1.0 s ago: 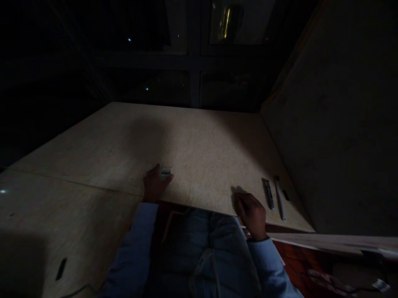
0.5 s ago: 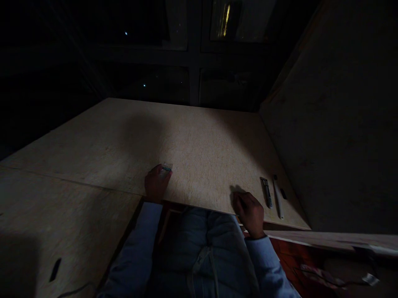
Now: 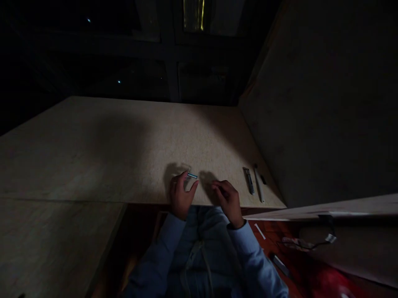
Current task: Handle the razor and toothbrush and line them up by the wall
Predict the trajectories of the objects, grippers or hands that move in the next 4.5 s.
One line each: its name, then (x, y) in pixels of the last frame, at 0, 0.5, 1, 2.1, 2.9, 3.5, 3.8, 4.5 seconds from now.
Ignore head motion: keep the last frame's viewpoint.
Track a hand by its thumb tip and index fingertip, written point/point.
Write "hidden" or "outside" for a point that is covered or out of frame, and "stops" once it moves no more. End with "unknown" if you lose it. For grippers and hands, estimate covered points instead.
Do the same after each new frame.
clear plastic cartridge case: (191, 179) (204, 181) (218, 183) (240, 173) stops
razor blade cartridge: (192, 176) (210, 178) (230, 179) (258, 186) (269, 188) (271, 190) (246, 180) (211, 168)
silver and black razor handle: (249, 180) (249, 180) (249, 180) (249, 180) (250, 178) (247, 183) (223, 183) (197, 176)
left hand: (196, 181)/(188, 172) (207, 187)/(208, 180) (222, 182)/(217, 173) (242, 181)/(238, 168) (254, 182)/(248, 183) (250, 186)/(244, 189) (225, 185)/(222, 180) (204, 172)/(207, 173)
right hand: (214, 186)/(211, 184) (212, 183)/(205, 182) (233, 181)/(230, 182) (260, 188)/(258, 189) (271, 192)/(268, 192) (274, 193)/(271, 194) (250, 182)/(248, 183) (210, 171)/(211, 165)

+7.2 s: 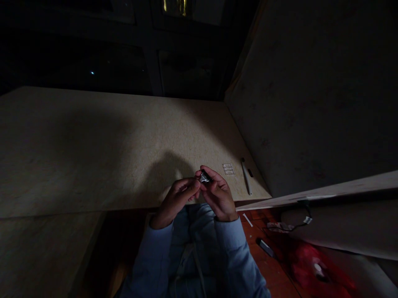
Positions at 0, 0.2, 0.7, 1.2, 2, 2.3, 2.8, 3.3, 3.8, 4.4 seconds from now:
razor blade cartridge: (205, 175) (205, 175) (207, 178) (207, 178) (212, 173) (215, 173) (209, 166) (219, 169) (242, 158) (234, 162)
silver and black razor handle: (198, 184) (199, 183) (202, 183) (202, 183) (206, 179) (208, 178) (206, 179) (215, 181) (241, 173) (237, 176)
left hand: (201, 182)/(199, 193) (201, 183)/(197, 194) (203, 184)/(197, 196) (203, 184)/(198, 196) (206, 178)/(203, 190) (208, 177)/(209, 188) (210, 176)/(213, 178) (221, 187)/(216, 177) (211, 183)/(212, 179) (210, 181)/(211, 179)
right hand: (213, 184)/(203, 168) (212, 183)/(202, 168) (212, 188)/(202, 171) (210, 188)/(203, 172) (217, 180)/(209, 168) (219, 177)/(210, 168) (218, 181)/(219, 173) (220, 177)/(217, 177) (243, 161)/(243, 167) (245, 168)/(241, 170)

